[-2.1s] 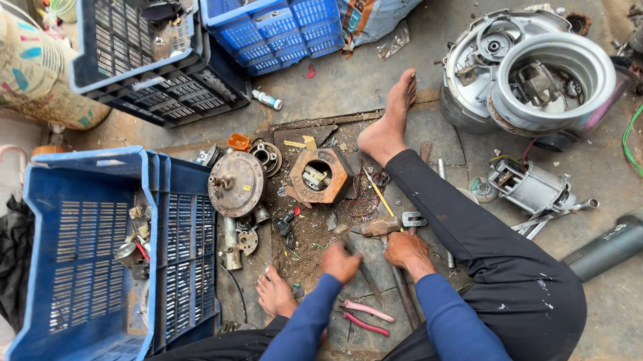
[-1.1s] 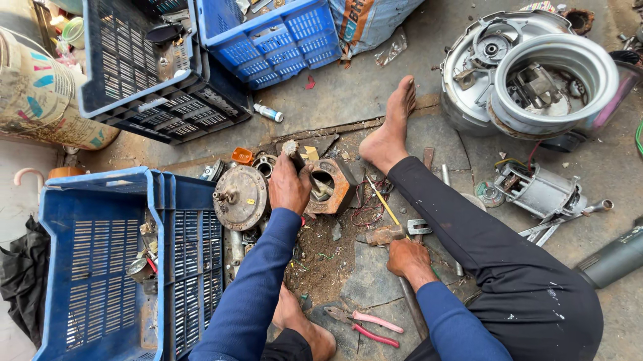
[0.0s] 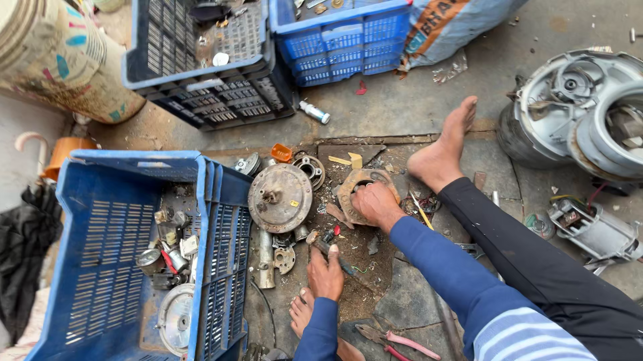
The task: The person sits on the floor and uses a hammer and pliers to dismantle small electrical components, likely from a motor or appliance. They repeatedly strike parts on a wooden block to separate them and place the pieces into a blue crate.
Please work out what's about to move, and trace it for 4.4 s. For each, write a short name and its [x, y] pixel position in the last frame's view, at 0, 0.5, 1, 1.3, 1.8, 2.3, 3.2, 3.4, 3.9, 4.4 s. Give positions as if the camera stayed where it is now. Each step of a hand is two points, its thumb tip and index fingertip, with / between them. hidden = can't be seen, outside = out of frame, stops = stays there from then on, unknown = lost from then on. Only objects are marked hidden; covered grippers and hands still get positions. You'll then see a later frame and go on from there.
steel chisel: [340, 261] [343, 259] [342, 257] [344, 254] [326, 242] [326, 244] [342, 191] [360, 168] [369, 163] [370, 172]
small finned metal component: hidden [361, 204] [358, 202] [355, 210] [357, 214] [363, 198] [371, 190] [373, 191] [380, 190] [381, 193]
left hand: [333, 249]/[326, 253] [334, 243]/[320, 239] [331, 244]/[323, 242] [330, 241]/[320, 239] [319, 234]/[313, 239] [319, 234]/[315, 240] [337, 188]/[336, 191] [360, 161]/[349, 164] [377, 158]/[362, 157] [376, 166]/[362, 169]
right hand: [360, 201]/[363, 204] [378, 209]/[373, 207] [375, 203]/[369, 201] [377, 215]/[370, 213] [364, 228]/[371, 217] [371, 206]/[376, 197] [374, 199]/[387, 183] [374, 200]/[388, 184] [375, 200]/[387, 187] [373, 205]/[383, 191]

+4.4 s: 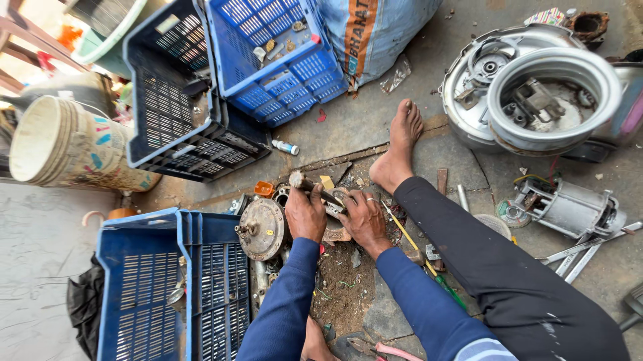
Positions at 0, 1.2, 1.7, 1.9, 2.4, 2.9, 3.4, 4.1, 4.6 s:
steel chisel: [316, 191] [317, 200] [330, 186] [330, 182] [326, 176] [327, 175] [328, 169] [327, 161] [325, 162]
rusty hammer with metal handle: hidden hidden hidden hidden [422, 302] [419, 297] [413, 296] [398, 269] [357, 127]
rusty hexagonal block with a hole: [336, 215] [342, 210] [356, 217] stops
left hand: [318, 185]/[310, 189] [324, 199]/[314, 199] [334, 179]/[324, 179] [332, 175]/[323, 174] [330, 171]/[318, 165] [331, 170]/[319, 165] [335, 168]/[326, 160] stops
right hand: [341, 218]/[346, 203] [359, 220]/[357, 202] [373, 240]/[378, 223] [377, 242]/[381, 225] [404, 268]/[407, 265] [408, 276]/[415, 270] [408, 309]/[418, 298] [392, 255]/[389, 258] [361, 138]/[356, 133]

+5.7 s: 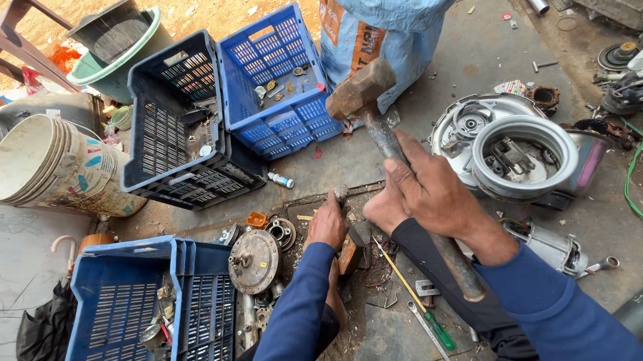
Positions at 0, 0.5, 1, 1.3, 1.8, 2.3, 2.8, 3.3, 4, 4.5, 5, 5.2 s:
steel chisel: [340, 199] [339, 202] [340, 190] [342, 188] [339, 198] [339, 198] [323, 206] [328, 202] [351, 190] [338, 204] [338, 212] [343, 211]
rusty hammer with metal handle: [398, 160] [411, 201] [418, 187] [408, 134] [426, 103] [426, 113] [419, 230] [429, 251] [426, 244] [445, 161] [386, 190] [447, 117]
left hand: [337, 214]/[331, 198] [337, 216]/[328, 193] [345, 202]/[334, 196] [340, 205]/[335, 195] [339, 210]/[333, 197] [341, 211]/[328, 191] [332, 209]/[323, 201] [338, 208]/[329, 199] [360, 194]/[351, 185] [352, 199]/[344, 203] [347, 209]/[343, 211] [350, 208]/[346, 205]
right hand: [394, 168]/[392, 142] [404, 201]/[395, 172] [412, 177]/[397, 168] [402, 136]/[395, 140] [428, 127]/[418, 112] [429, 129]/[419, 121] [412, 231]/[405, 219] [420, 245]/[415, 229] [414, 249]/[413, 228] [449, 168]/[435, 175] [387, 196]/[379, 176] [443, 149]/[435, 142]

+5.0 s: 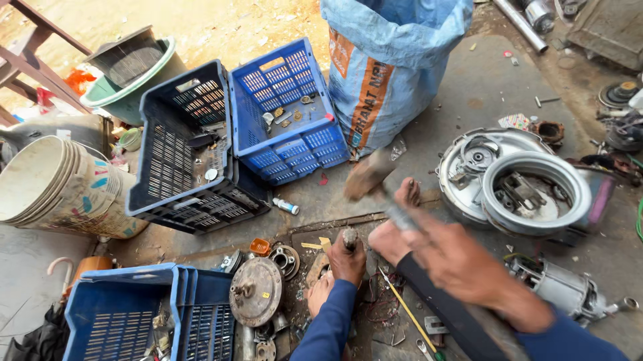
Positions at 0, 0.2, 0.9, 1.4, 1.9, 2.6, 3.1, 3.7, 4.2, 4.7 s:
steel chisel: [350, 241] [354, 241] [329, 241] [312, 254] outside outside outside hidden hidden hidden
rusty hammer with metal handle: [410, 229] [478, 162] [449, 286] [412, 325] [413, 331] [411, 336] [391, 345] [381, 325] stops
small finned metal component: hidden hidden hidden [336, 273] [336, 273] [336, 273] [331, 263] outside outside outside
left hand: [358, 238]/[355, 240] [362, 238]/[358, 235] [343, 234]/[334, 249] [335, 245]/[325, 262] outside [345, 286]/[326, 268] [335, 274]/[330, 250] outside/[230, 356] outside outside
right hand: [409, 234]/[399, 212] [473, 193]/[461, 184] [439, 295]/[440, 272] [401, 335]/[401, 327] [395, 325]/[402, 334] [398, 342]/[407, 340] [378, 191]/[406, 178] outside/[333, 348] outside outside

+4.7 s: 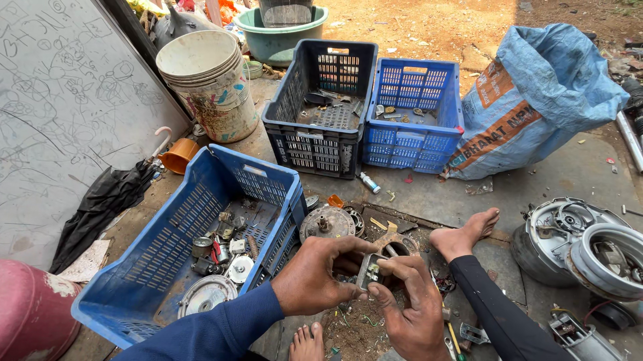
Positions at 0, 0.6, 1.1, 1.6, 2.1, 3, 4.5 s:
small finned metal component: [369, 273] [359, 293] [420, 103] hidden hidden hidden hidden
left hand: [361, 297]/[376, 251] [346, 317]/[357, 269] [327, 316]/[329, 278] [218, 244]/[218, 241] [231, 245]/[227, 234] [243, 236]/[244, 223] [221, 228]/[225, 224]
right hand: [371, 288]/[381, 267] [361, 318]/[364, 274] [437, 189]/[437, 180] [506, 268]/[514, 260] [334, 330]/[336, 314] [285, 322]/[288, 308] [404, 338]/[406, 323]

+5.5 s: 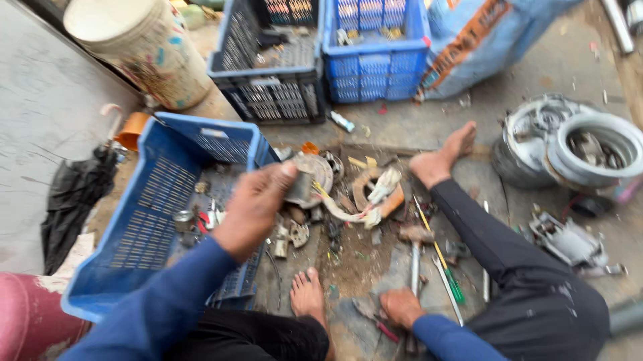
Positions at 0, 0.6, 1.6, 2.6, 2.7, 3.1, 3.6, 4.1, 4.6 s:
pink-handled pliers: [380, 321] hidden [345, 226] [346, 230] [346, 230] [356, 233] [351, 240] [348, 237] [344, 242]
grey module with wires and white connectors: [301, 187] [282, 173] [296, 179] [297, 194] [297, 193] [303, 189] [312, 202] [309, 209] [311, 212]
left hand: [293, 168]/[311, 185] [276, 166]/[289, 166] [295, 175]/[306, 175] [312, 204]/[310, 187] [312, 206]/[308, 194] [316, 201]/[311, 200] [319, 208]/[323, 210] [319, 216]/[321, 221] [320, 223]/[316, 225]
right hand: [418, 163]/[451, 144] [424, 160]/[457, 143] [350, 268]/[334, 232] [342, 252]/[349, 232] [341, 260]/[344, 241] [347, 261]/[355, 231] [346, 261]/[349, 247] [345, 263]/[346, 230] [344, 275]/[343, 245]

